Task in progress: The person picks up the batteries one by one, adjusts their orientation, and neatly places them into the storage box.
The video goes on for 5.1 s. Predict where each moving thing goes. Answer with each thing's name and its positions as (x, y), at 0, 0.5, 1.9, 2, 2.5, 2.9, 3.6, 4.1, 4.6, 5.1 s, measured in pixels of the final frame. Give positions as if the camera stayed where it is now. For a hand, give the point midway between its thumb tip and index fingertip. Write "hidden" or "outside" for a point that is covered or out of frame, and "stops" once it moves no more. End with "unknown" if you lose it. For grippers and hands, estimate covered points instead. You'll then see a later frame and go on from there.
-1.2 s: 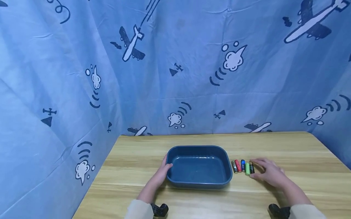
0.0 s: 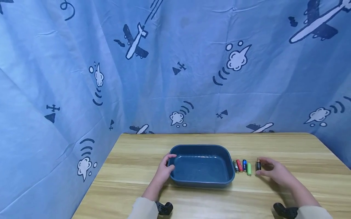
black and gold battery: (258, 165) (260, 165) (255, 153) (254, 154) (250, 153) (249, 152) (239, 150) (237, 149) (230, 146) (224, 144)
right hand: (263, 165) (264, 165) (258, 154) (257, 154) (254, 154) (253, 153) (243, 151) (241, 149) (234, 147) (228, 145)

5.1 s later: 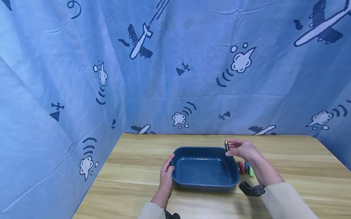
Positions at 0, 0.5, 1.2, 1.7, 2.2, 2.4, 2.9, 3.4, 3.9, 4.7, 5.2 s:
black and gold battery: (227, 146) (221, 145) (217, 146) (213, 145) (205, 148) (203, 148) (197, 149) (192, 151) (188, 151) (182, 154) (180, 157)
right hand: (231, 147) (225, 147) (222, 146) (218, 146) (210, 148) (208, 149) (203, 150) (198, 150) (193, 151) (187, 155) (185, 158)

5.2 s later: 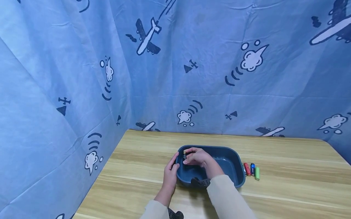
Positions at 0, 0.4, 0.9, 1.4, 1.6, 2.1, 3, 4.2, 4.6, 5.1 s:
black and gold battery: (185, 156) (186, 160) (185, 162) stops
right hand: (190, 157) (190, 161) (190, 163) (190, 163) (190, 163) (190, 163) (191, 160) (256, 145) (261, 155) (262, 167)

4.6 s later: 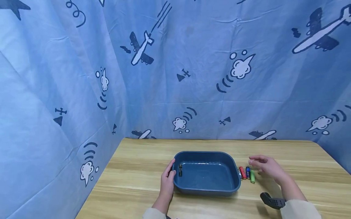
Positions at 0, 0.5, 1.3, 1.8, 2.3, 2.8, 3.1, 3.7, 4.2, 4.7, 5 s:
green battery: (252, 176) (252, 176) (253, 175) (255, 173) (261, 170) (261, 169) (261, 169) (255, 167) (251, 159) (248, 155) (244, 153)
right hand: (255, 160) (256, 173) (255, 173) (258, 171) (264, 169) (264, 169) (264, 169) (258, 166) (253, 159) (252, 155) (247, 153)

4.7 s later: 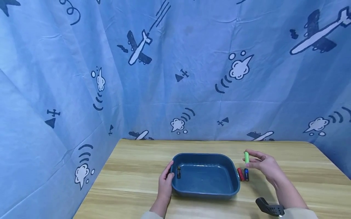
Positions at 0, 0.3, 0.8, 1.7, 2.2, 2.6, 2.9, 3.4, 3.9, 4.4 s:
green battery: (247, 158) (243, 155) (238, 154) (235, 153) (230, 152) (227, 151) (225, 151) (222, 151) (218, 151) (214, 152)
right hand: (251, 157) (246, 155) (241, 153) (239, 152) (235, 151) (232, 151) (229, 150) (226, 150) (222, 150) (219, 151)

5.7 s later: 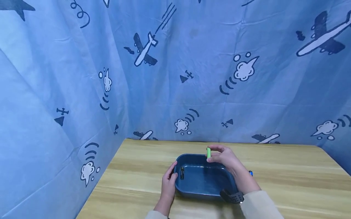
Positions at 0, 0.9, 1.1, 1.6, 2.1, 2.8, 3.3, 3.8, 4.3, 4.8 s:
green battery: (208, 153) (199, 157) (198, 158) (192, 160) (187, 162) (186, 168) (186, 170) stops
right hand: (213, 152) (204, 156) (203, 157) (196, 160) (192, 162) (190, 168) (191, 171) stops

